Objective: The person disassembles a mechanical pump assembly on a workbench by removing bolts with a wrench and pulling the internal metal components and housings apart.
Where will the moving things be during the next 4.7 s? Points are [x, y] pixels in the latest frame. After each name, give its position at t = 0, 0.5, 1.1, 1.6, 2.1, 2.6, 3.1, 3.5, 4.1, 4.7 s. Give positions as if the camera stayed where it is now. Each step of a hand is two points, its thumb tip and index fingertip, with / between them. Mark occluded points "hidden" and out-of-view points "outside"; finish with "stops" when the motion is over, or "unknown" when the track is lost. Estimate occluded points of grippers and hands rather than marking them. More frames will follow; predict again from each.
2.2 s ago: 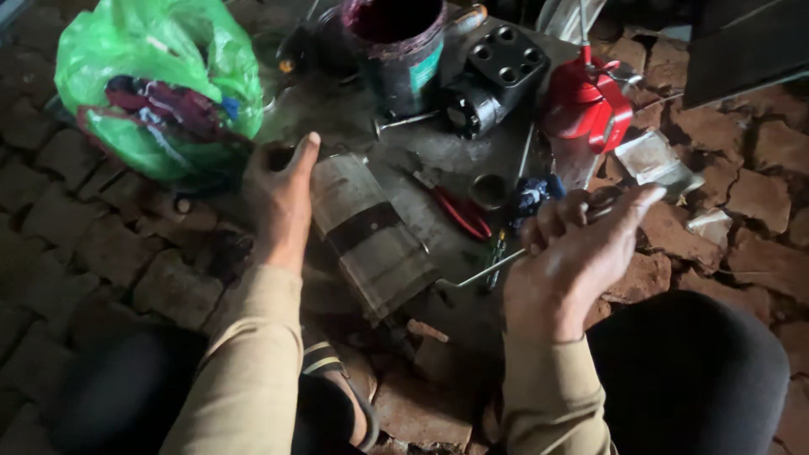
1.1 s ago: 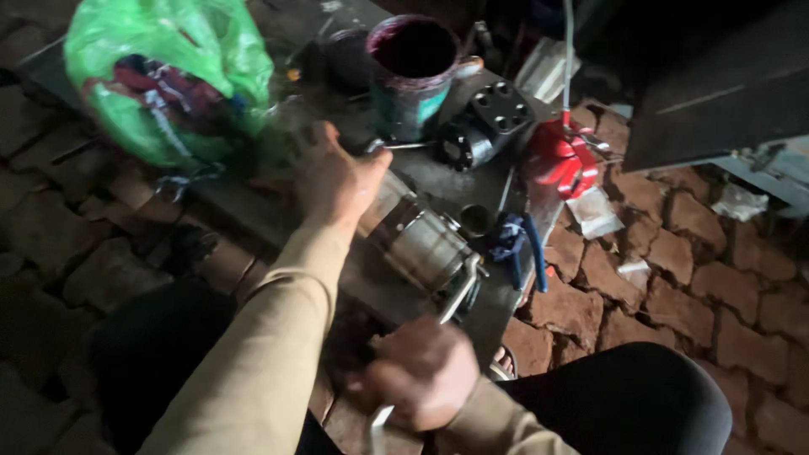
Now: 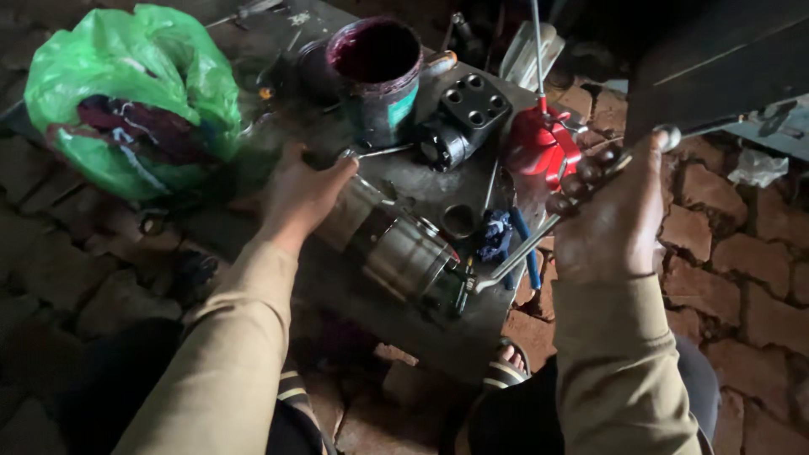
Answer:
metal pump body with dark band: [377, 233] [376, 229] [370, 230] [369, 224] [365, 226] stops
silver ring wrench: [571, 209] [537, 208] [498, 222] [413, 324] [481, 242] [470, 259] [469, 264] [480, 269] [472, 274] [474, 272]
right hand: [670, 131]/[612, 157] [617, 128]/[584, 149] [535, 188]/[510, 210] [367, 398]/[372, 390] [449, 270]/[462, 273] [455, 265]/[448, 280] [450, 272]/[447, 271] [461, 264]/[449, 265] [455, 268]/[449, 272] [463, 267]/[456, 257]

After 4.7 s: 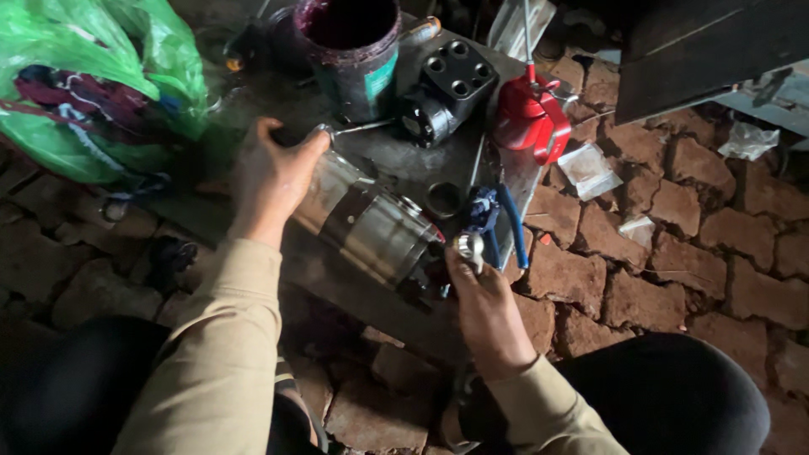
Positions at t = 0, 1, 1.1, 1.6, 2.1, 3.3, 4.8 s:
metal pump body with dark band: [353, 215] [352, 214] [354, 216] [353, 213] [350, 215] [351, 216] [318, 218]
silver ring wrench: [473, 262] [475, 268] [472, 270] [471, 272] [474, 267] [475, 368] hidden
long dark bolt: [439, 249] [438, 251] [439, 253] [438, 250] [438, 250] [440, 253] [421, 245]
left hand: [325, 136]/[278, 124] [325, 136]/[280, 125] [326, 137]/[279, 124] [325, 135]/[280, 124] [323, 135]/[280, 126] [324, 138]/[279, 128] [231, 144]/[237, 147]
right hand: [461, 257]/[453, 246] [453, 258]/[447, 269] [447, 262]/[446, 267] [449, 261]/[452, 267] [449, 262]/[458, 264] [454, 262]/[453, 263] [427, 257]/[430, 243]

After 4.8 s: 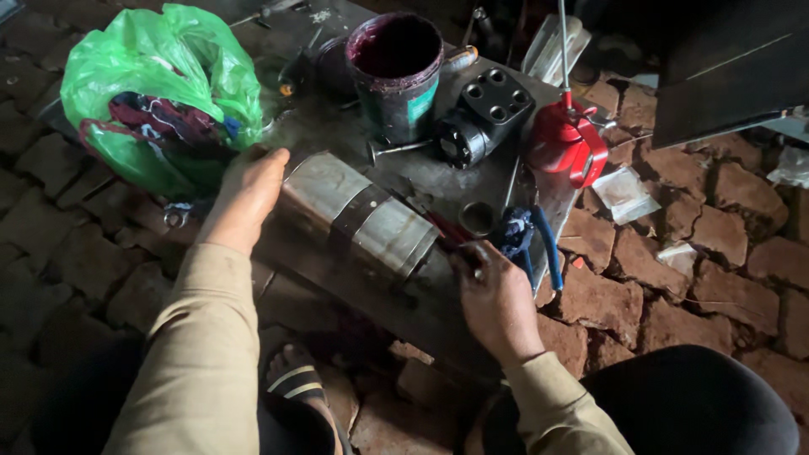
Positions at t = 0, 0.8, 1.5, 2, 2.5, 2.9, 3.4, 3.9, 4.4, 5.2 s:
silver ring wrench: hidden hidden hidden hidden hidden hidden hidden hidden [606, 408] [571, 383]
long dark bolt: [451, 248] [446, 249] [443, 246] [462, 251] [455, 245] [460, 244] [463, 248] [479, 253] [512, 271] [468, 237]
right hand: [457, 259]/[459, 247] [451, 265]/[458, 256] [456, 260]/[464, 263] [462, 261]/[466, 254] [459, 256]/[463, 258] [462, 259]/[466, 250] [465, 263]/[474, 254] [481, 278]/[493, 253] [574, 311]/[579, 296] [503, 243]/[528, 226]

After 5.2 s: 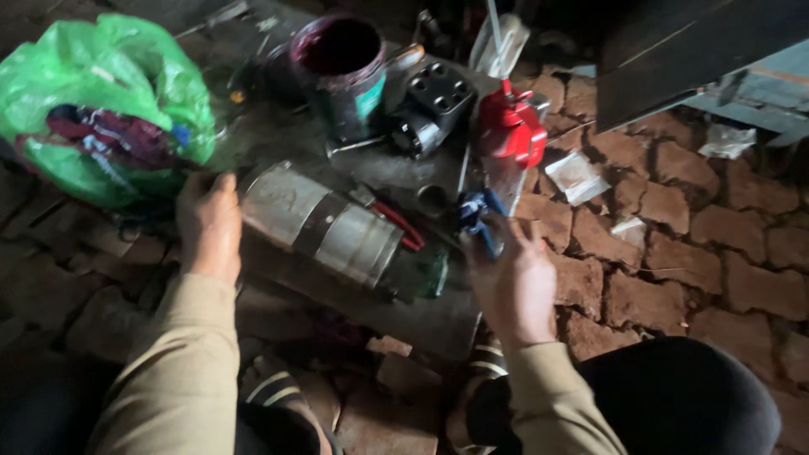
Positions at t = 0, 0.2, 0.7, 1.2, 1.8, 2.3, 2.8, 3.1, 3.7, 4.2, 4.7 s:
silver ring wrench: [540, 366] [532, 362] [507, 348] [506, 350] [507, 353] [473, 376] [616, 420] [535, 411] hidden hidden hidden
long dark bolt: [394, 296] [394, 296] [401, 290] [404, 289] [404, 282] [428, 294] [523, 315] [474, 281] [413, 229] stops
long dark bolt: [385, 301] [385, 301] [385, 301] [385, 301] [385, 301] [385, 301] [385, 301] [385, 301] [389, 302] [392, 303] [401, 312]
left hand: [229, 179]/[233, 177] [229, 180]/[234, 174] [240, 169]/[241, 176] [240, 170]/[241, 171] [243, 165]/[241, 171] [247, 163]/[241, 166] [251, 160]/[247, 170] [249, 162]/[244, 172] [228, 182]/[228, 165] [228, 183]/[230, 180] [232, 175]/[231, 166]
right hand: [463, 240]/[485, 222] [429, 284]/[438, 269] [413, 293]/[417, 303] [405, 301]/[420, 286] [414, 299]/[419, 283] [443, 317]/[443, 303] [604, 357]/[603, 354] [533, 322]/[537, 319] [464, 257]/[482, 252] [386, 312]/[397, 289] [401, 331]/[416, 291]

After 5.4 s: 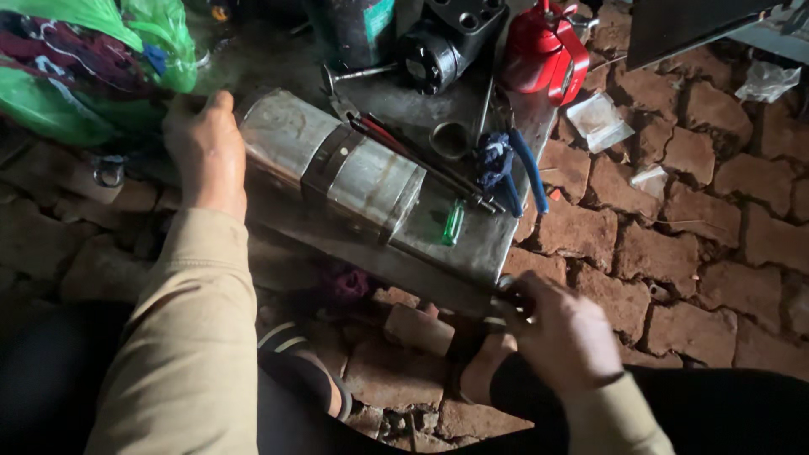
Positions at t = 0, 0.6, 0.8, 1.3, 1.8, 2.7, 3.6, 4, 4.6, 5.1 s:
silver ring wrench: hidden [631, 332] [669, 319] [589, 286] [501, 295] hidden hidden [554, 207] [601, 178] [646, 151]
long dark bolt: [449, 273] [563, 250] [536, 283] [453, 275] [389, 332] hidden [339, 331] [477, 121] [423, 141] [446, 139]
left hand: [222, 92]/[222, 84] [221, 88]/[218, 81] [224, 88]/[221, 82] [219, 85]/[219, 87] [216, 92]/[211, 83] [216, 93]/[217, 91] [215, 85]/[217, 84] [217, 87]/[220, 87] [212, 94]/[214, 100] [205, 92]/[207, 90]
right hand: [502, 300]/[514, 288] [677, 297]/[671, 283] [708, 305]/[695, 277] [464, 268]/[473, 234] [405, 318]/[409, 286] [335, 364]/[343, 360] [413, 326]/[406, 304] [573, 151]/[567, 144] [477, 174]/[490, 152] [702, 105]/[715, 101]

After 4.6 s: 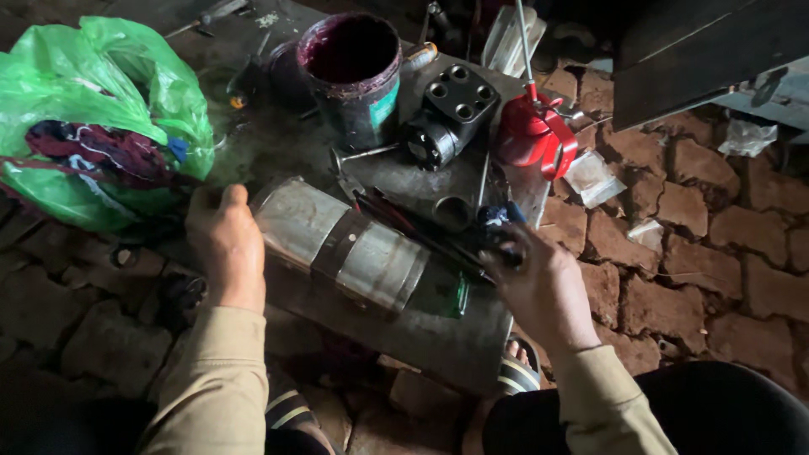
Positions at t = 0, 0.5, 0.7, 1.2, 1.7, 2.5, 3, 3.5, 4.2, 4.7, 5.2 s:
metal pump body with dark band: [336, 248] [336, 244] [335, 245] [336, 236] [337, 237] [338, 237] [347, 270] [345, 279] [348, 277] [343, 293] [368, 255]
silver ring wrench: [614, 299] [655, 275] [644, 224] [521, 193] [531, 205] stops
long dark bolt: [436, 231] [460, 231] stops
left hand: [235, 186]/[236, 188] [229, 186]/[231, 181] [229, 186]/[231, 184] [236, 176]/[237, 176] [235, 178]/[235, 175] [235, 179]/[236, 178] [254, 185]/[244, 190] [272, 189]/[247, 179] [269, 184]/[248, 192] [274, 192]/[237, 209] [317, 178]/[276, 184]
right hand: [488, 253]/[499, 230] [699, 210]/[711, 203] [730, 189]/[743, 184] [565, 184]/[586, 168] [489, 258]/[502, 236] [380, 313]/[433, 223] [386, 349]/[438, 256] [379, 364]/[431, 261] [385, 367]/[440, 267] [382, 366]/[452, 277] [397, 334]/[448, 252]

